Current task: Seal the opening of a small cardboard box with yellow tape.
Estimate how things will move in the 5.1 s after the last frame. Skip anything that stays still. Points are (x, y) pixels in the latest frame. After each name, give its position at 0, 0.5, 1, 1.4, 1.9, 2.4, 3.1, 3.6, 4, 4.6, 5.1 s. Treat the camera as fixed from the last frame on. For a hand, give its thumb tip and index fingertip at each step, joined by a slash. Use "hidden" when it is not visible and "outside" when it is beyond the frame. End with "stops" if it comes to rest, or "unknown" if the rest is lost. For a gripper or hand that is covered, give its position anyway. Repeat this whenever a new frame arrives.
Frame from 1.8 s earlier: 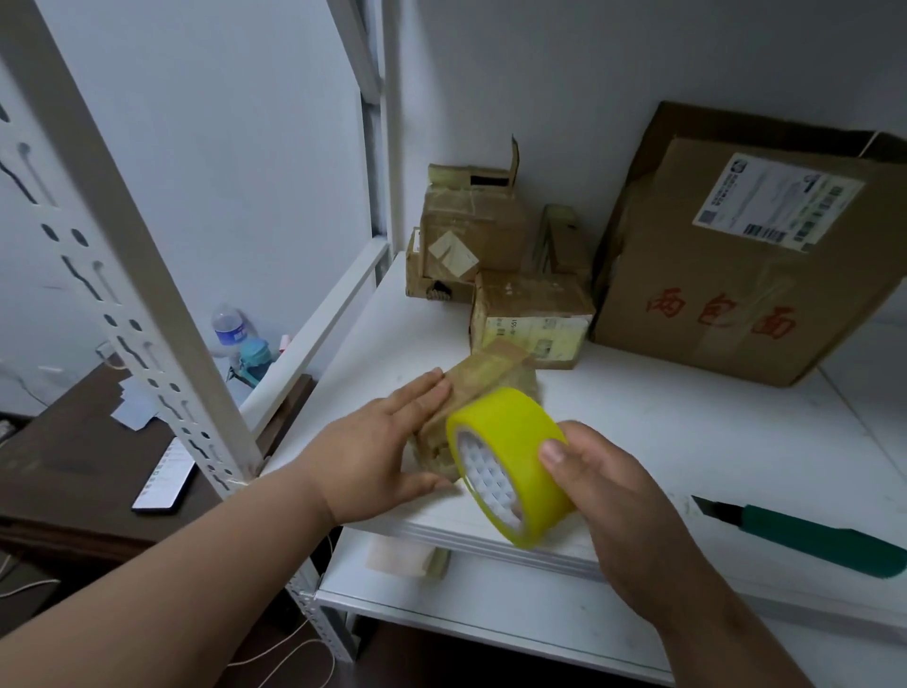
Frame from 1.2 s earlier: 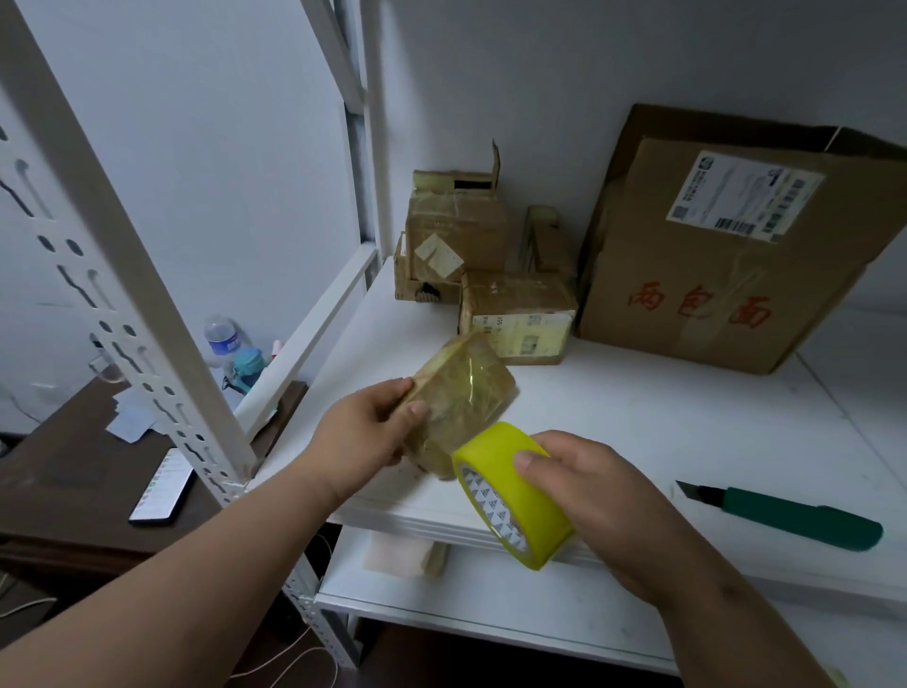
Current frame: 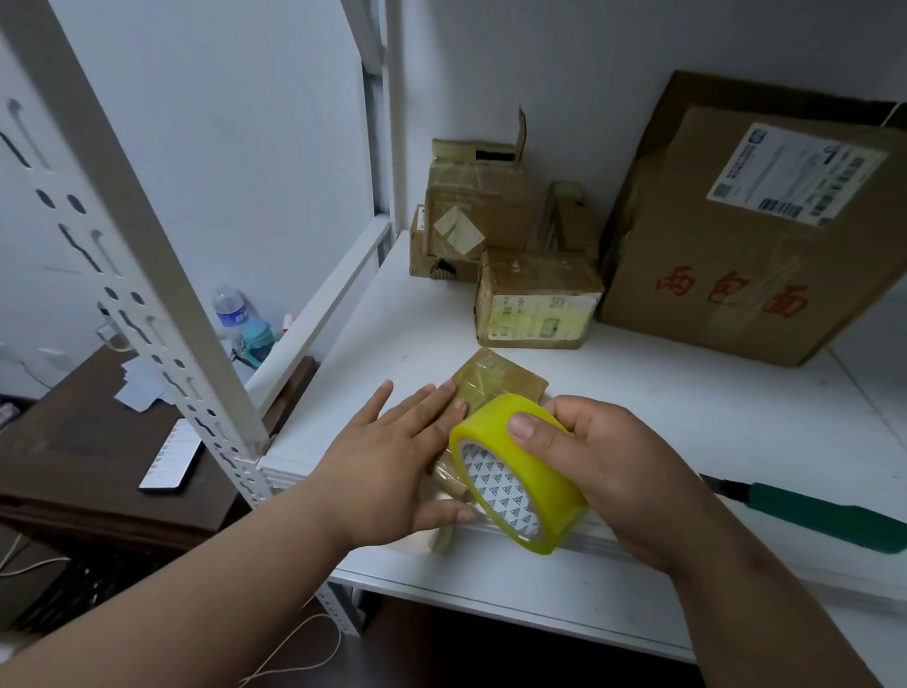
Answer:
small taped cardboard box: (486, 389) (489, 394) (491, 416) (487, 417) (501, 407) (488, 418) (494, 421) (507, 419) (501, 410) (442, 481) (451, 412)
yellow tape roll: (516, 472) (524, 482) (608, 574) (618, 580) (609, 550) (551, 514) (545, 535) (549, 542) (535, 537) (466, 425) (517, 452)
left hand: (475, 513)/(461, 405) (474, 495)/(454, 398) (486, 516)/(459, 383) (477, 501)/(462, 388) (488, 456)/(465, 390) (443, 431)/(455, 367) (472, 479)/(472, 393) (472, 477)/(480, 396) (461, 459)/(473, 379) (414, 474)/(448, 434) (436, 485)/(432, 412)
right hand: (513, 421)/(505, 442) (551, 460)/(533, 472) (604, 504)/(609, 544) (622, 534)/(606, 540) (649, 552)/(597, 473) (563, 490)/(547, 442) (560, 525)/(546, 464) (558, 530)/(547, 468) (559, 522)/(555, 555) (484, 381)/(468, 407) (528, 412)/(524, 435)

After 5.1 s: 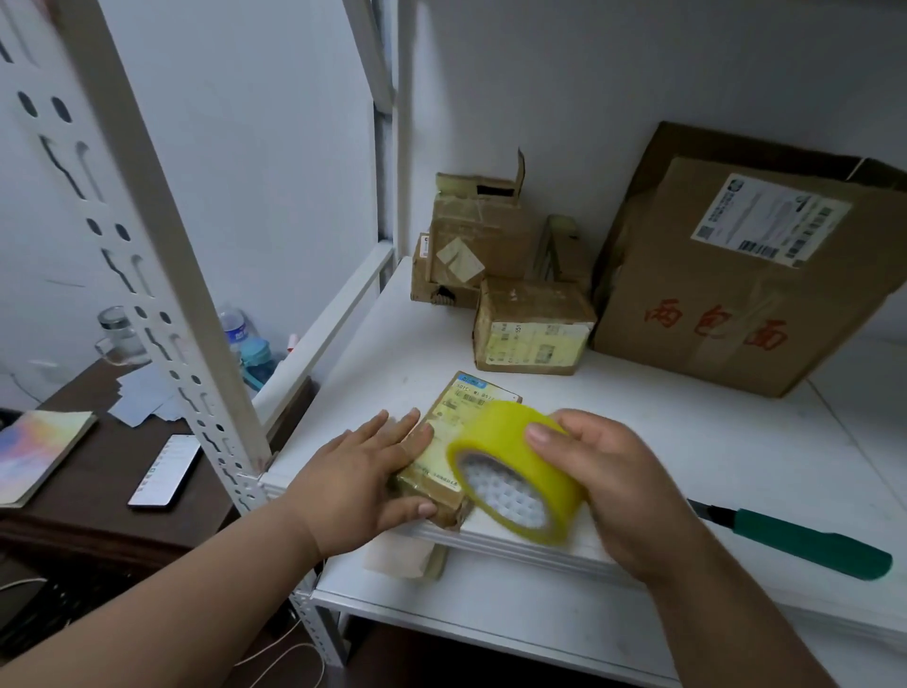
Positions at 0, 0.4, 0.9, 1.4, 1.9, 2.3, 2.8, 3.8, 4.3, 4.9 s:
small taped cardboard box: (451, 433) (469, 445) (487, 419) (434, 462) (449, 421) (451, 432) (450, 420) (461, 432) (461, 434) (471, 418)
yellow tape roll: (516, 471) (577, 541) (553, 491) (505, 435) (531, 533) (524, 514) (501, 483) (564, 538) (529, 487) (507, 495)
left hand: (436, 503)/(432, 433) (458, 514)/(441, 410) (466, 456)/(454, 471) (452, 469)/(468, 416) (417, 458)/(411, 385) (427, 471)/(413, 426) (417, 487)/(425, 409) (459, 523)/(440, 410) (427, 448)/(444, 468) (443, 493)/(447, 396)
right hand: (527, 433)/(522, 455) (582, 487)/(580, 522) (604, 499)/(554, 467) (524, 397)/(503, 426) (556, 529)/(528, 513) (536, 488)/(512, 480) (507, 427)/(497, 462) (571, 506)/(563, 518) (556, 488)/(528, 449) (535, 503)/(505, 463)

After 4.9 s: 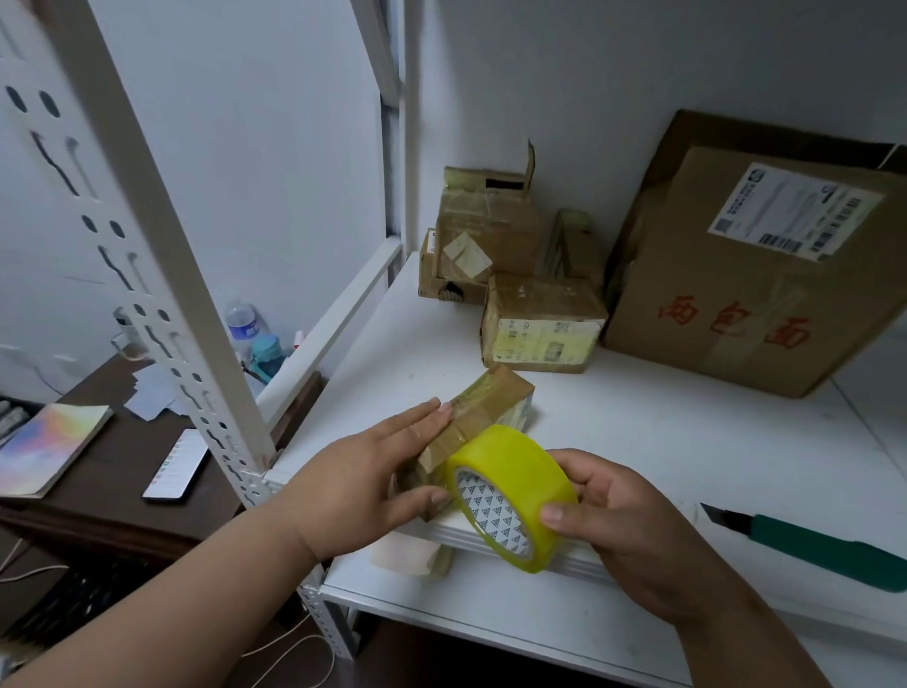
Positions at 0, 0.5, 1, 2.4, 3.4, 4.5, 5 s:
small taped cardboard box: (475, 418) (486, 412) (488, 414) (437, 480) (495, 470) (498, 448) (512, 452)
yellow tape roll: (510, 498) (511, 503) (509, 504) (424, 411) (596, 523) (589, 524) (575, 549)
left hand: (445, 494)/(450, 396) (442, 490)/(456, 412) (453, 492)/(467, 409) (421, 490)/(426, 433) (428, 509)/(441, 426) (490, 525)/(468, 410) (496, 538)/(479, 415)
right hand: (538, 508)/(509, 465) (538, 517)/(510, 473) (539, 524)/(511, 478) (449, 409)/(438, 401) (642, 499)/(582, 490) (612, 497)/(573, 494) (597, 529)/(560, 513)

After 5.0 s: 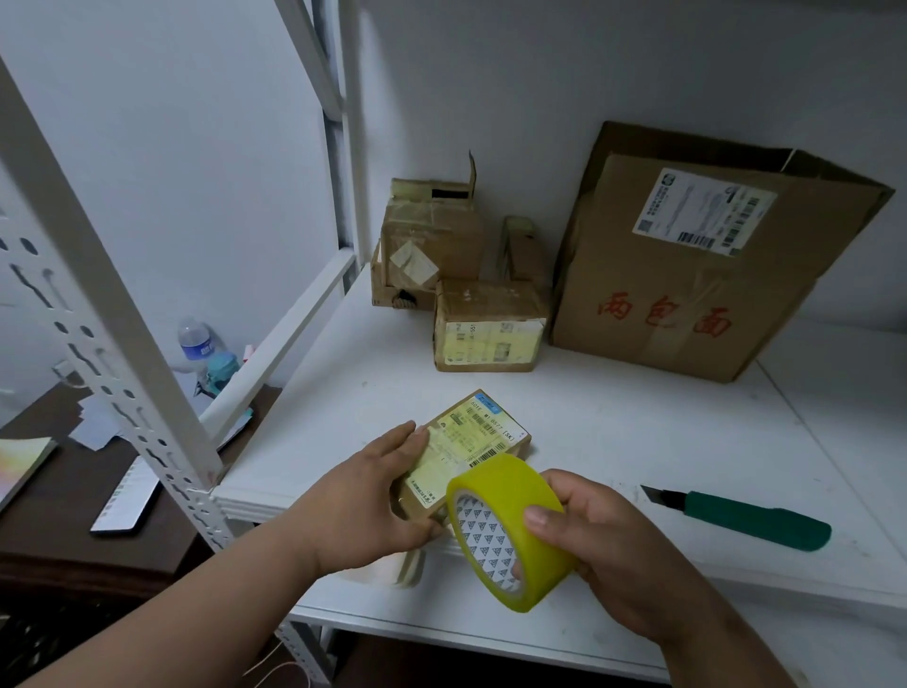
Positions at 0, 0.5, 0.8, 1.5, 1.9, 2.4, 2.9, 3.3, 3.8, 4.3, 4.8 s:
small taped cardboard box: (459, 448) (419, 472) (437, 455) (446, 463) (441, 459) (441, 439) (395, 399) (399, 386) (417, 416) stops
yellow tape roll: (510, 532) (482, 435) (448, 381) (444, 377) (429, 365) (456, 345) (470, 359) (489, 472) (466, 498) (457, 495) (445, 487)
left hand: (441, 531)/(427, 415) (423, 437)/(438, 458) (413, 448)/(411, 396) (419, 458)/(423, 411) (414, 445)/(419, 410) (412, 433)/(422, 392) (392, 403)/(388, 346) (368, 393)/(361, 345) (366, 403)/(379, 397) (369, 418)/(380, 396) (390, 453)/(382, 390)
right hand: (526, 509)/(499, 501) (500, 423)/(479, 413) (467, 368)/(439, 376) (454, 363)/(430, 367) (431, 346)/(415, 359) (456, 331)/(441, 333) (490, 319)/(461, 326) (479, 435)/(471, 445) (460, 468)/(449, 469) (456, 477)/(440, 468) (449, 480)/(430, 464)

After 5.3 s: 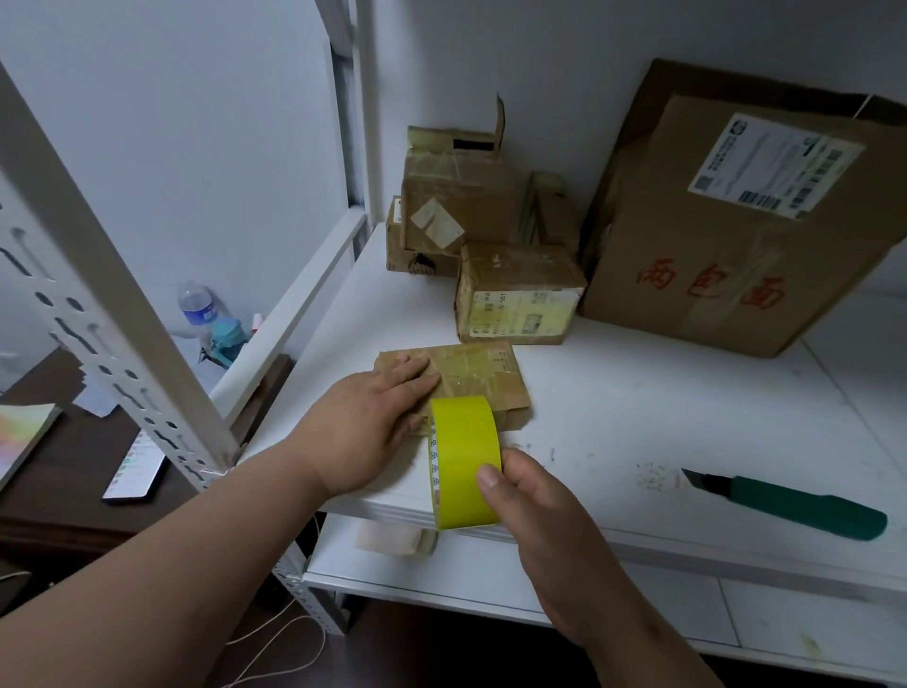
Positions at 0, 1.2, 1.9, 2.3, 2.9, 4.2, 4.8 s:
small taped cardboard box: (462, 379) (467, 390) (446, 353) (449, 343) stops
yellow tape roll: (465, 461) (466, 512) (454, 456) (456, 455) (441, 451) (456, 453) (453, 457)
green utility knife: (789, 504) (789, 504) (789, 504) (789, 504) (808, 505) (489, 354) (481, 353)
left hand: (419, 419)/(428, 385) (439, 424)/(471, 371) (386, 389)/(422, 332) (389, 383)/(389, 406) (388, 374)/(400, 400) (430, 378)/(448, 410) (438, 398)/(456, 405)
right hand: (474, 458)/(453, 464) (471, 511)/(444, 489) (461, 447)/(443, 440) (470, 462)/(458, 431) (731, 503)/(723, 450) (503, 355)/(481, 351) (489, 352)/(469, 357)

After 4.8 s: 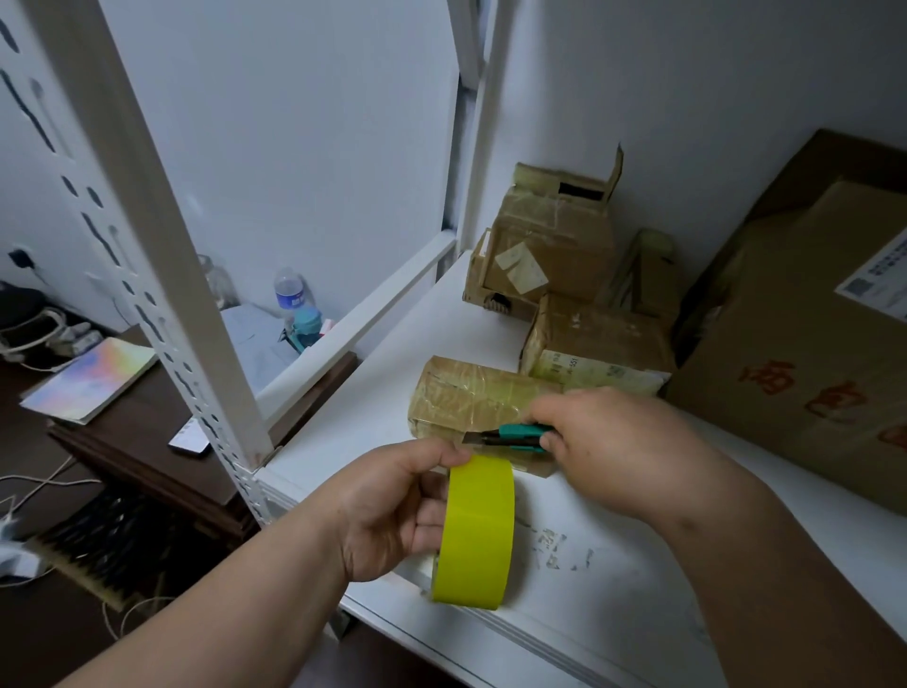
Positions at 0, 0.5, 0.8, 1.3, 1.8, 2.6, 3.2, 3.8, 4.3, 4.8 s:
yellow tape roll: (473, 529) (464, 529) (443, 530) (414, 542) (408, 544) (392, 542) (392, 530) (408, 525) (398, 519) (404, 514)
green utility knife: (527, 437) (529, 451) (575, 479) (640, 506) (668, 552) (681, 576) stops
left hand: (471, 466)/(490, 474) (460, 466)/(481, 461) (438, 473)/(469, 457) (447, 463)/(466, 471) (439, 466)/(459, 470) (420, 474)/(444, 461) (430, 470)/(446, 454) (442, 448)/(438, 428) (433, 416)/(419, 398) (418, 420)/(431, 397)
right hand: (541, 426)/(518, 423) (551, 436)/(522, 439) (592, 462)/(560, 461) (648, 495)/(626, 504) (658, 555)/(654, 527) (517, 444)/(515, 414) (442, 453)/(441, 470) (461, 417)/(451, 438) (439, 432)/(439, 425) (440, 435)/(466, 396)

